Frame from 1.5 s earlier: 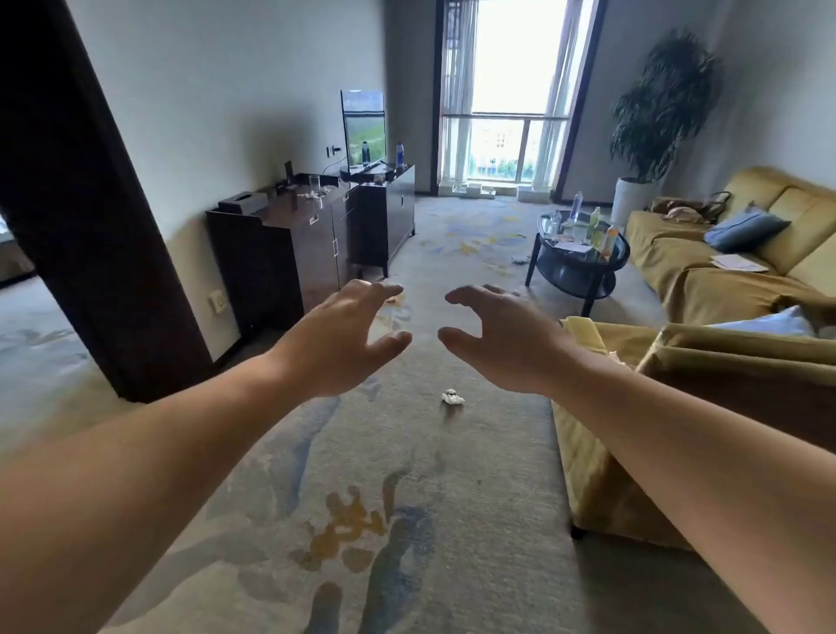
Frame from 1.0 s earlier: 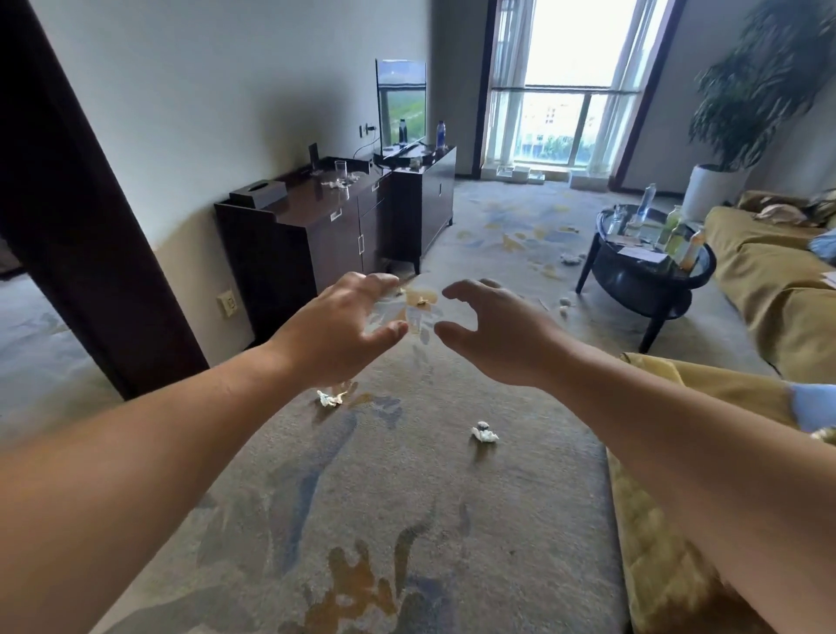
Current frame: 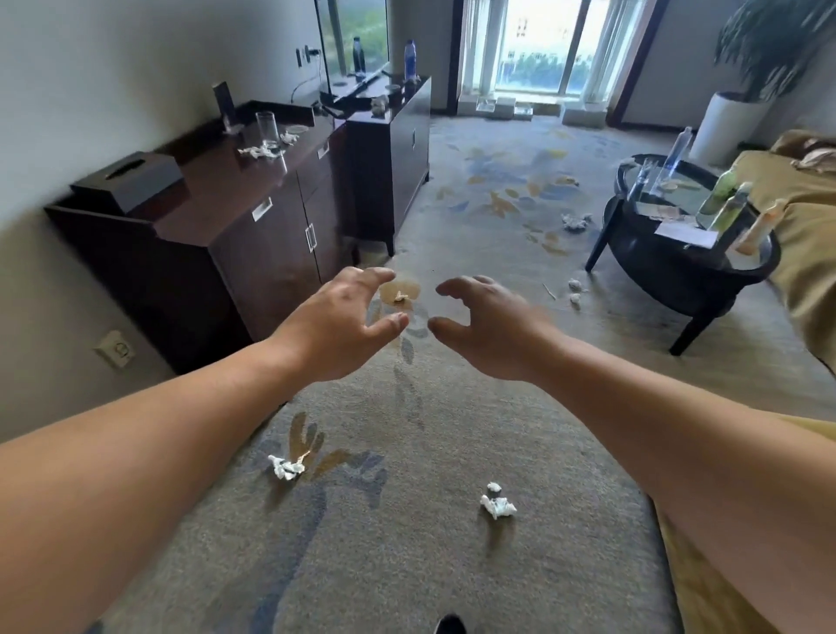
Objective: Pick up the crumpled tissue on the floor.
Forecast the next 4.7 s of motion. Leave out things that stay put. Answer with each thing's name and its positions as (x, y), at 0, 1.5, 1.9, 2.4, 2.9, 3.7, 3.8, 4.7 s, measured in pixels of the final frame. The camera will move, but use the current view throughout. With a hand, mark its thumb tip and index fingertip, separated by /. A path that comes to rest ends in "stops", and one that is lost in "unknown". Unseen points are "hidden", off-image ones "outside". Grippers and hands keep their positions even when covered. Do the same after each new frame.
crumpled white tissue: (496, 502) (496, 502) (496, 502) (487, 501) (439, 448) (318, 402) (317, 400) (307, 431)
left hand: (407, 311)/(395, 264) (475, 450)/(476, 432) (472, 463)/(475, 446) (463, 461)/(466, 444) (433, 443)/(433, 426) (298, 402)/(291, 388) (295, 401)/(288, 388) (301, 462)/(291, 444)
right hand: (426, 314)/(434, 279) (483, 482)/(492, 472) (479, 502)/(489, 479) (489, 499)/(492, 492) (439, 447)/(440, 446) (322, 396)/(316, 397) (321, 393)/(316, 395) (301, 433)/(303, 430)

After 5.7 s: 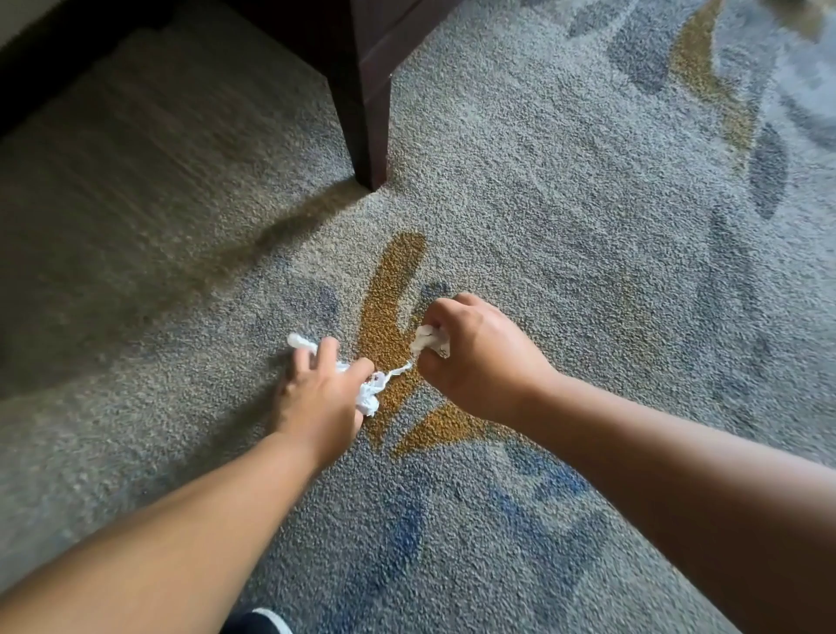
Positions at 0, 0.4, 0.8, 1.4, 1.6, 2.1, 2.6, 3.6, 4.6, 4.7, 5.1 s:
crumpled white tissue: (431, 341) (429, 346) (509, 317) hidden hidden hidden hidden hidden hidden hidden hidden
twisted white tissue: (366, 388) (381, 405) (439, 353) hidden hidden hidden hidden hidden hidden hidden hidden
left hand: (352, 402)/(364, 379) (342, 406)/(373, 396) (405, 348)/(413, 367) unknown
right hand: (417, 338)/(423, 331) (417, 346)/(422, 334) (491, 311)/(494, 305) unknown

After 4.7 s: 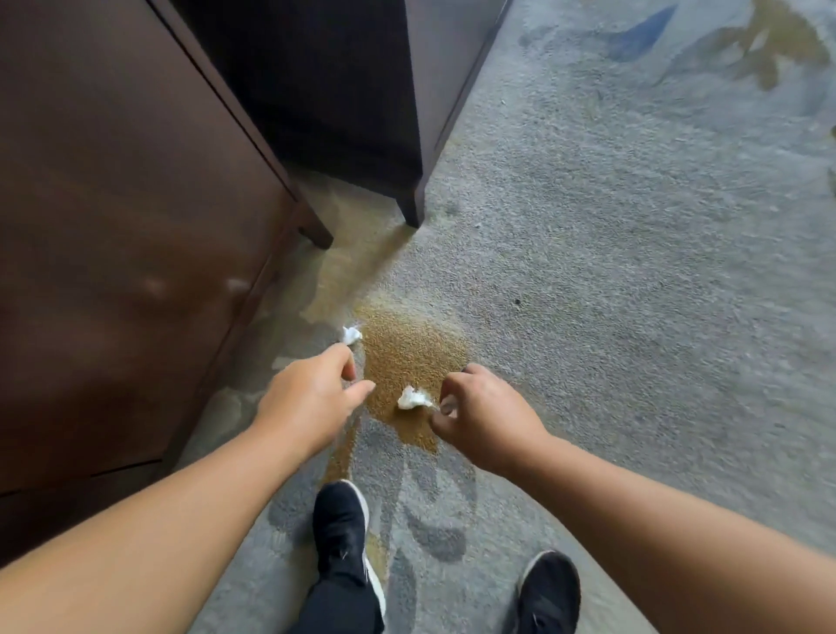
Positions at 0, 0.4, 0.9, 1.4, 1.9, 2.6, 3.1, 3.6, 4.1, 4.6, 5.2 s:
small crumpled white tissue: (414, 399) (414, 399) (400, 390) (404, 368) (493, 333) outside outside outside hidden hidden hidden
small white tissue wad: (351, 336) (351, 336) (351, 336) (362, 360) (424, 329) hidden hidden hidden hidden hidden hidden
left hand: (371, 373)/(346, 376) (328, 339)/(340, 339) (343, 330)/(353, 330) (355, 356)/(359, 354) (430, 325)/(423, 329) outside outside outside outside outside outside
right hand: (426, 405)/(443, 403) (392, 395)/(395, 374) (406, 391)/(398, 383) (407, 361)/(404, 366) (483, 335)/(488, 338) outside outside outside outside outside outside

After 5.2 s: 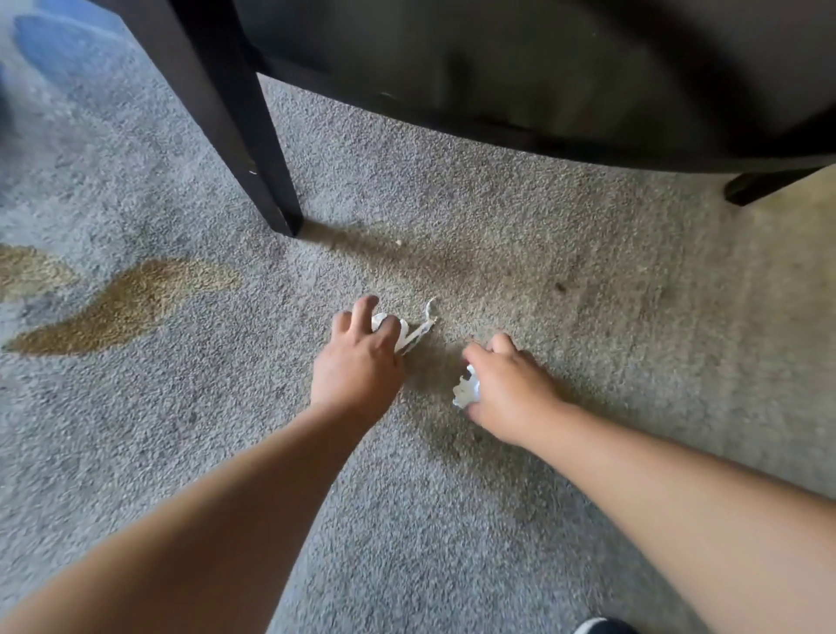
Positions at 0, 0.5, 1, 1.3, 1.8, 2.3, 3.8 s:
thin twisted tissue strip: (414, 336) (360, 436) (110, 450) hidden hidden hidden hidden
white tissue wad with tail: (389, 327) (398, 354) (99, 327) hidden hidden hidden hidden
white tissue ball: (466, 390) (439, 368) (240, 316) hidden hidden hidden hidden
left hand: (394, 348)/(391, 331) (385, 358)/(388, 344) (101, 318)/(65, 328) unknown
right hand: (473, 401)/(466, 364) (448, 370)/(451, 365) (231, 326)/(234, 329) unknown

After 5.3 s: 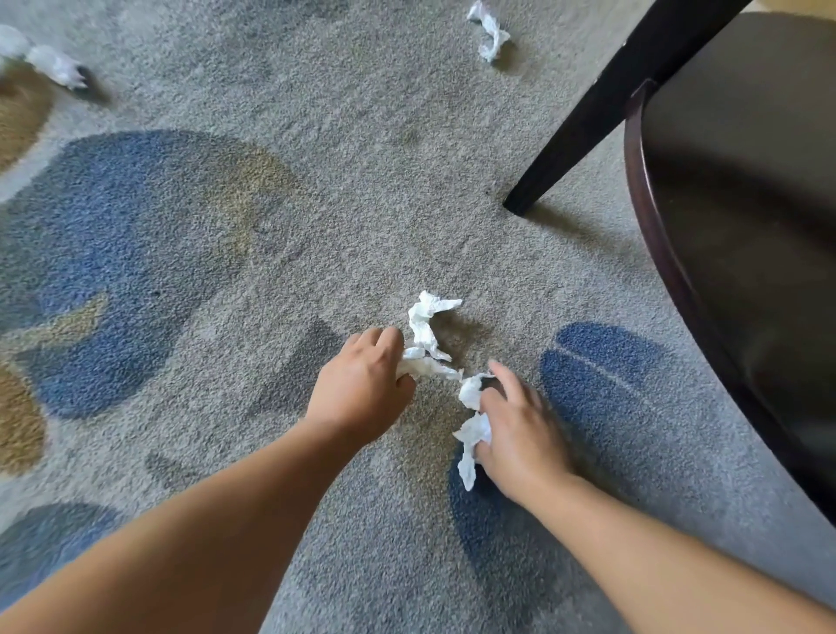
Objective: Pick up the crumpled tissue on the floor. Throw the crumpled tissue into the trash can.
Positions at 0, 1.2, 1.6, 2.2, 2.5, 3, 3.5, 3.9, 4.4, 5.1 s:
long crumpled white tissue: (425, 367) (397, 342) hidden hidden hidden hidden hidden hidden hidden hidden
large crumpled white tissue: (472, 426) (458, 441) hidden hidden hidden hidden hidden hidden hidden hidden
curled white tissue: (427, 322) (373, 332) hidden hidden hidden hidden hidden hidden hidden hidden
left hand: (401, 369)/(393, 358) (349, 346)/(360, 338) unknown
right hand: (477, 437)/(481, 414) (461, 442)/(478, 452) unknown

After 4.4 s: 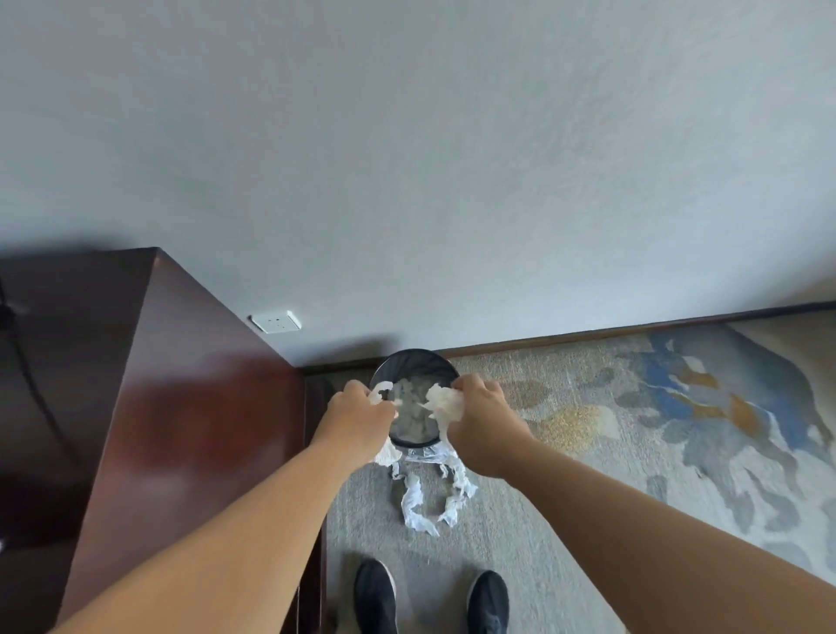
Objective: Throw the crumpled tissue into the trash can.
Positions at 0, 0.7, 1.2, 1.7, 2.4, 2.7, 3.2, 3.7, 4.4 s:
elongated white tissue: (414, 505) (414, 505) (414, 505) (414, 505) (414, 505) (414, 505) (429, 521) (413, 496) (411, 501)
left hand: (381, 402)/(374, 403) (381, 361)/(366, 355) (390, 369)/(375, 365) (438, 471)/(413, 466) (418, 497)/(400, 471) (420, 469)/(395, 454) (434, 536)/(424, 498) (407, 497)/(406, 489) (406, 502)/(406, 496)
right hand: (462, 421)/(453, 384) (439, 379)/(454, 347) (457, 380)/(465, 356) (514, 446)/(502, 417) (456, 479)/(450, 458) (456, 476)/(450, 455) (449, 485)/(439, 459) (445, 492)/(437, 451) (441, 491)/(445, 455)

